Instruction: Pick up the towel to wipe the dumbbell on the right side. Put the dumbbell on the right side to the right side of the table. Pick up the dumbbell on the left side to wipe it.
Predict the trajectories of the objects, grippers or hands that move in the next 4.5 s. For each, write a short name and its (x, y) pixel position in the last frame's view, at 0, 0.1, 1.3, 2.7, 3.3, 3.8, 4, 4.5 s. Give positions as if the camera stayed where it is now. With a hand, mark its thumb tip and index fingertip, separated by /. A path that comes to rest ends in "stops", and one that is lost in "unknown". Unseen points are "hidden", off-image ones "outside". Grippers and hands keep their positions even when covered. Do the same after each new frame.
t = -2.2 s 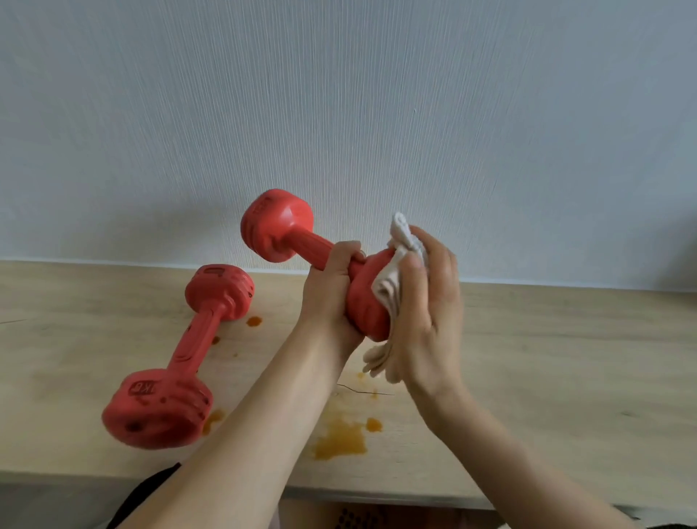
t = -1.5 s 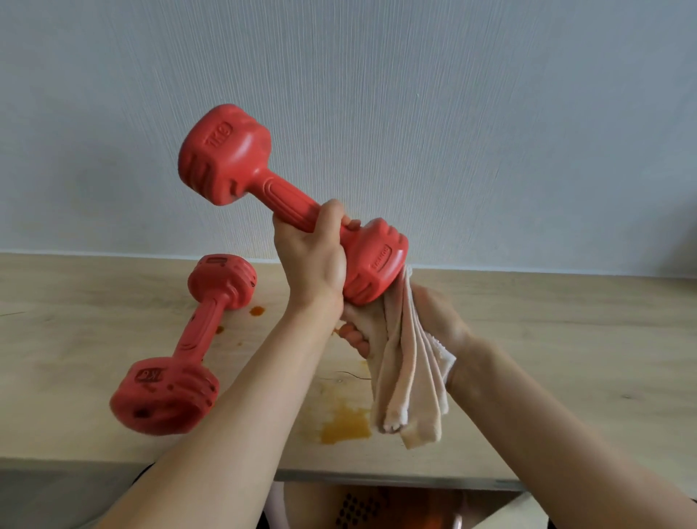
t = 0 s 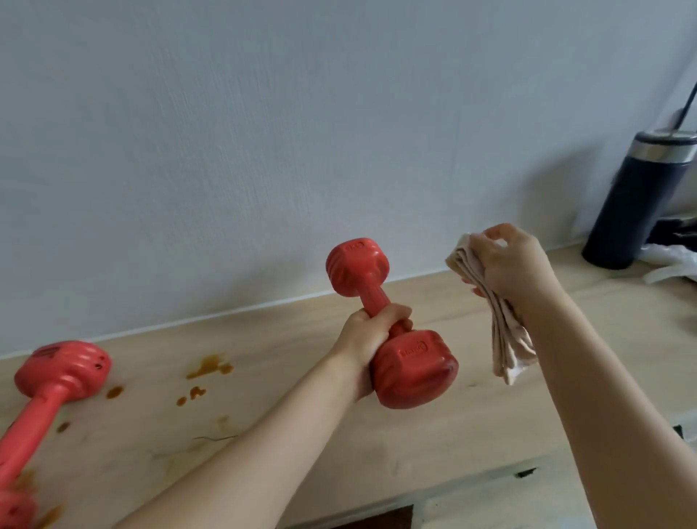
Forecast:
red dumbbell: (380, 309) (408, 306) (462, 292) (452, 302) stops
red dumbbell: (26, 432) (26, 432) hidden (41, 429) (224, 391) (245, 392) stops
beige towel: (501, 311) (516, 318) (539, 321) (158, 443) (293, 422) (316, 375) (273, 407) (284, 394)
left hand: (413, 312)/(408, 318) (440, 313)/(434, 317) (484, 303)/(465, 292) (24, 508)/outside (179, 483)/(138, 390) (198, 484)/(169, 398) (200, 475)/(171, 402) (199, 478)/(167, 404)
right hand: (471, 234)/(470, 240) (481, 244)/(482, 249) (513, 246)/(515, 248) (129, 361)/(110, 408) (243, 370)/(244, 348) (231, 367)/(243, 346) (222, 401)/(207, 374) (203, 422)/(192, 392)

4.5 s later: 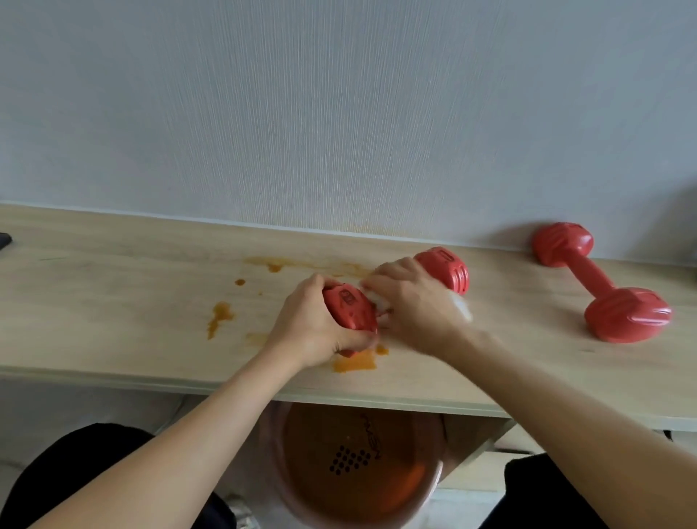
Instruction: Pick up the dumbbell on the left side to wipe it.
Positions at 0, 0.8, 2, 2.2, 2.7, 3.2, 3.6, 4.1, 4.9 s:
red dumbbell: (392, 297) (388, 299) (387, 291) (383, 286) (380, 280) (373, 276) (374, 279) (370, 280) (365, 277)
beige towel: (446, 303) (440, 316) (435, 298) (432, 294) (433, 313) (398, 316) (405, 342) (416, 322) (418, 308)
left hand: (382, 340)/(344, 284) (379, 344)/(347, 285) (377, 317)/(344, 292) (367, 301)/(346, 301) (370, 339)/(347, 261) (364, 326)/(334, 265) (366, 328)/(340, 282) (368, 323)/(343, 286) (371, 332)/(342, 260)
right hand: (374, 306)/(363, 282) (400, 284)/(394, 279) (403, 275)/(391, 271) (394, 267)/(378, 256) (385, 275)/(370, 256) (368, 290)/(353, 279) (354, 301)/(346, 292) (379, 276)/(358, 271) (377, 264)/(354, 252)

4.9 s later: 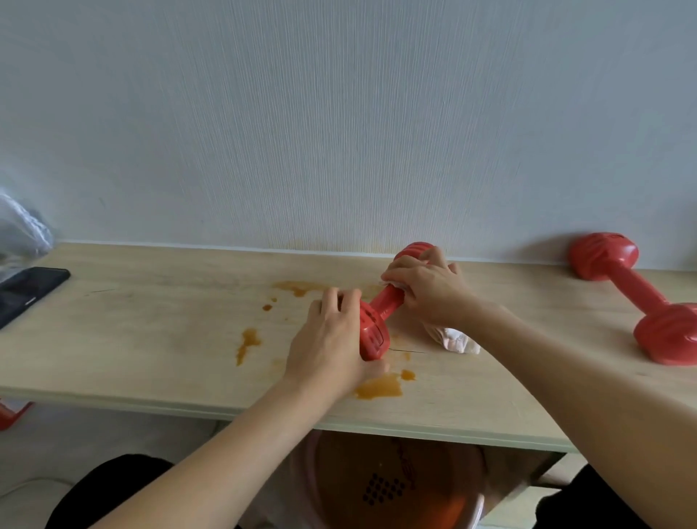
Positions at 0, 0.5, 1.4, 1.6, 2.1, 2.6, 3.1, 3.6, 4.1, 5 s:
red dumbbell: (387, 301) (384, 297) (381, 309) (380, 310) (384, 305) (374, 301) (369, 300) (369, 308) stops
beige towel: (444, 330) (428, 344) (431, 356) (434, 345) (439, 337) (418, 343) (429, 327) (432, 333) (411, 337) (416, 333)
left hand: (395, 358)/(363, 285) (385, 346)/(352, 288) (383, 354)/(357, 317) (385, 354)/(354, 316) (393, 360)/(354, 298) (375, 343)/(340, 304) (371, 348)/(335, 297) (370, 355)/(337, 324) (364, 345)/(340, 333) (363, 347)/(319, 299)
right hand: (400, 286)/(375, 275) (392, 300)/(370, 287) (391, 314)/(367, 312) (394, 301)/(368, 293) (400, 293)/(379, 282) (374, 304)/(353, 291) (387, 283)/(370, 284) (389, 293)/(380, 295) (385, 302)/(375, 306) (390, 292)/(374, 290)

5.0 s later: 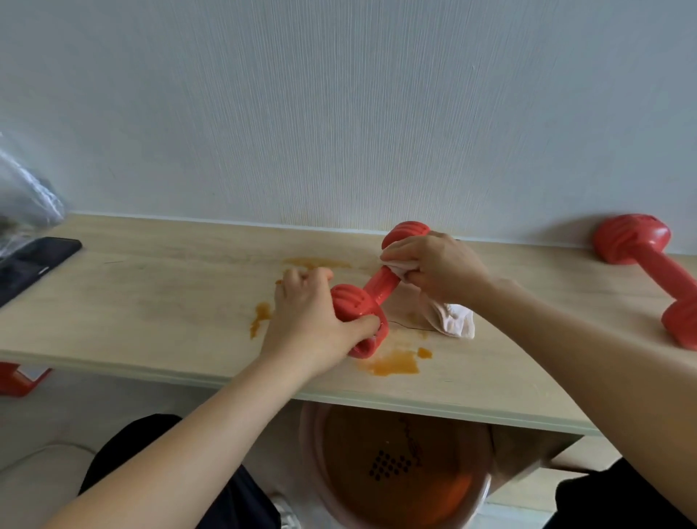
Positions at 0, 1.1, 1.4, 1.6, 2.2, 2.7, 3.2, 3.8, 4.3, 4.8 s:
red dumbbell: (382, 285) (375, 287) (379, 289) (375, 288) (387, 287) (379, 293) (369, 280) (354, 263) (363, 260) (372, 251)
beige towel: (433, 311) (429, 307) (428, 340) (426, 309) (485, 306) (484, 280) (484, 265) (404, 286) (421, 271) (439, 249)
left hand: (381, 323)/(335, 274) (384, 329)/(338, 294) (385, 327)/(338, 294) (386, 329)/(338, 293) (398, 291)/(351, 288) (412, 271)/(403, 281) (410, 249)/(407, 253) (377, 218)/(380, 213) (389, 216)/(391, 211) (393, 211)/(405, 216)
right hand: (408, 269)/(391, 267) (403, 274)/(374, 268) (391, 302)/(351, 289) (397, 266)/(370, 260) (436, 249)/(425, 242) (474, 237)/(465, 221) (469, 224)/(465, 196) (383, 241)/(372, 203) (411, 215)/(397, 202) (435, 185)/(419, 169)

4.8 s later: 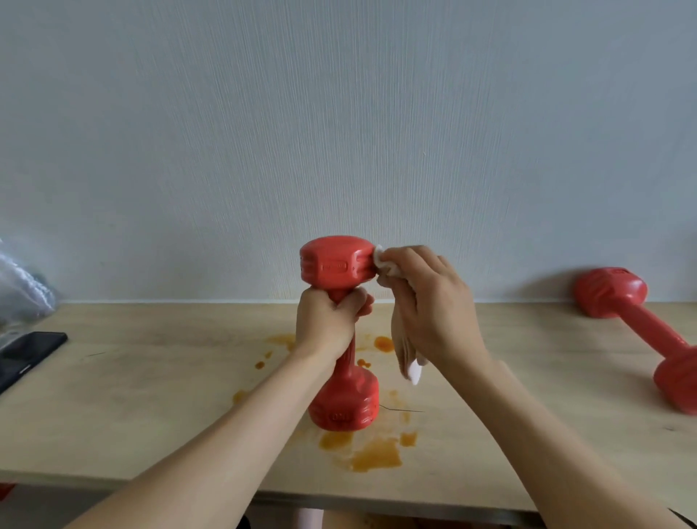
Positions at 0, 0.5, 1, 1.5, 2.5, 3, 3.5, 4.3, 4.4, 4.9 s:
red dumbbell: (342, 335) (346, 331) (346, 331) (344, 332) (358, 330) (360, 329) (357, 331) stops
beige towel: (403, 333) (401, 328) (402, 328) (374, 307) (393, 307) (404, 322) (410, 341) (435, 339) (438, 339) (422, 327)
left hand: (360, 292)/(371, 298) (361, 294)/(373, 301) (366, 297)/(377, 303) (361, 294)/(357, 310) (371, 293)/(375, 308) (373, 294)/(383, 310) (371, 290)/(381, 306) (369, 296)/(378, 309) stops
right hand: (392, 270)/(376, 256) (397, 266)/(375, 251) (396, 266)/(379, 255) (368, 266)/(343, 243) (396, 262)/(371, 237) (403, 265)/(373, 240) (394, 282)/(367, 258) (393, 288)/(388, 266) (398, 286)/(392, 269) (390, 264)/(382, 257)

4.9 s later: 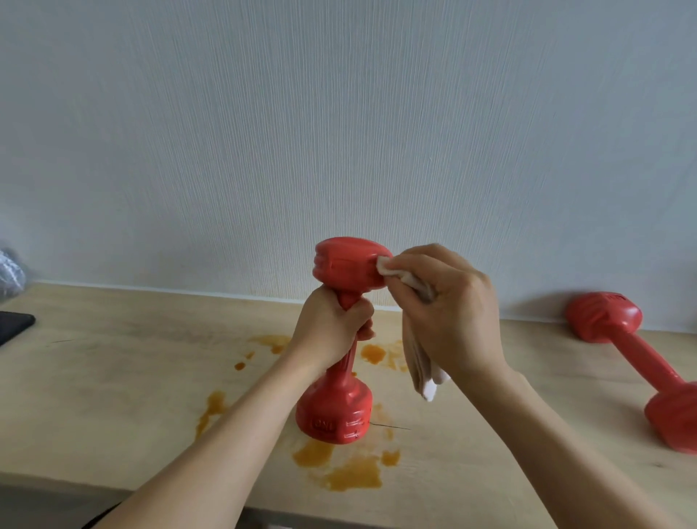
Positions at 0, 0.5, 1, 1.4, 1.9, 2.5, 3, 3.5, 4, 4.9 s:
red dumbbell: (343, 341) (341, 343) (334, 343) (333, 342) (331, 346) (321, 345) (320, 344) (321, 346) (332, 361) (332, 358)
beige towel: (416, 344) (408, 345) (394, 346) (396, 351) (398, 346) (375, 347) (372, 352) (373, 354) (391, 356) (393, 345)
left hand: (360, 304)/(368, 318) (361, 304)/(368, 317) (353, 305)/(359, 321) (353, 305)/(358, 319) (361, 310)/(360, 323) (356, 307)/(346, 318) (358, 310)/(342, 316) (355, 312)/(341, 319) (368, 328)/(363, 335) (372, 310)/(363, 312)
right hand: (388, 273)/(380, 265) (384, 270)/(378, 262) (376, 272)/(370, 267) (375, 280)/(368, 277) (389, 285)/(383, 281) (370, 277)/(359, 270) (364, 281)/(353, 276) (371, 285)/(361, 279) (384, 289)/(376, 283) (381, 281)/(381, 284)

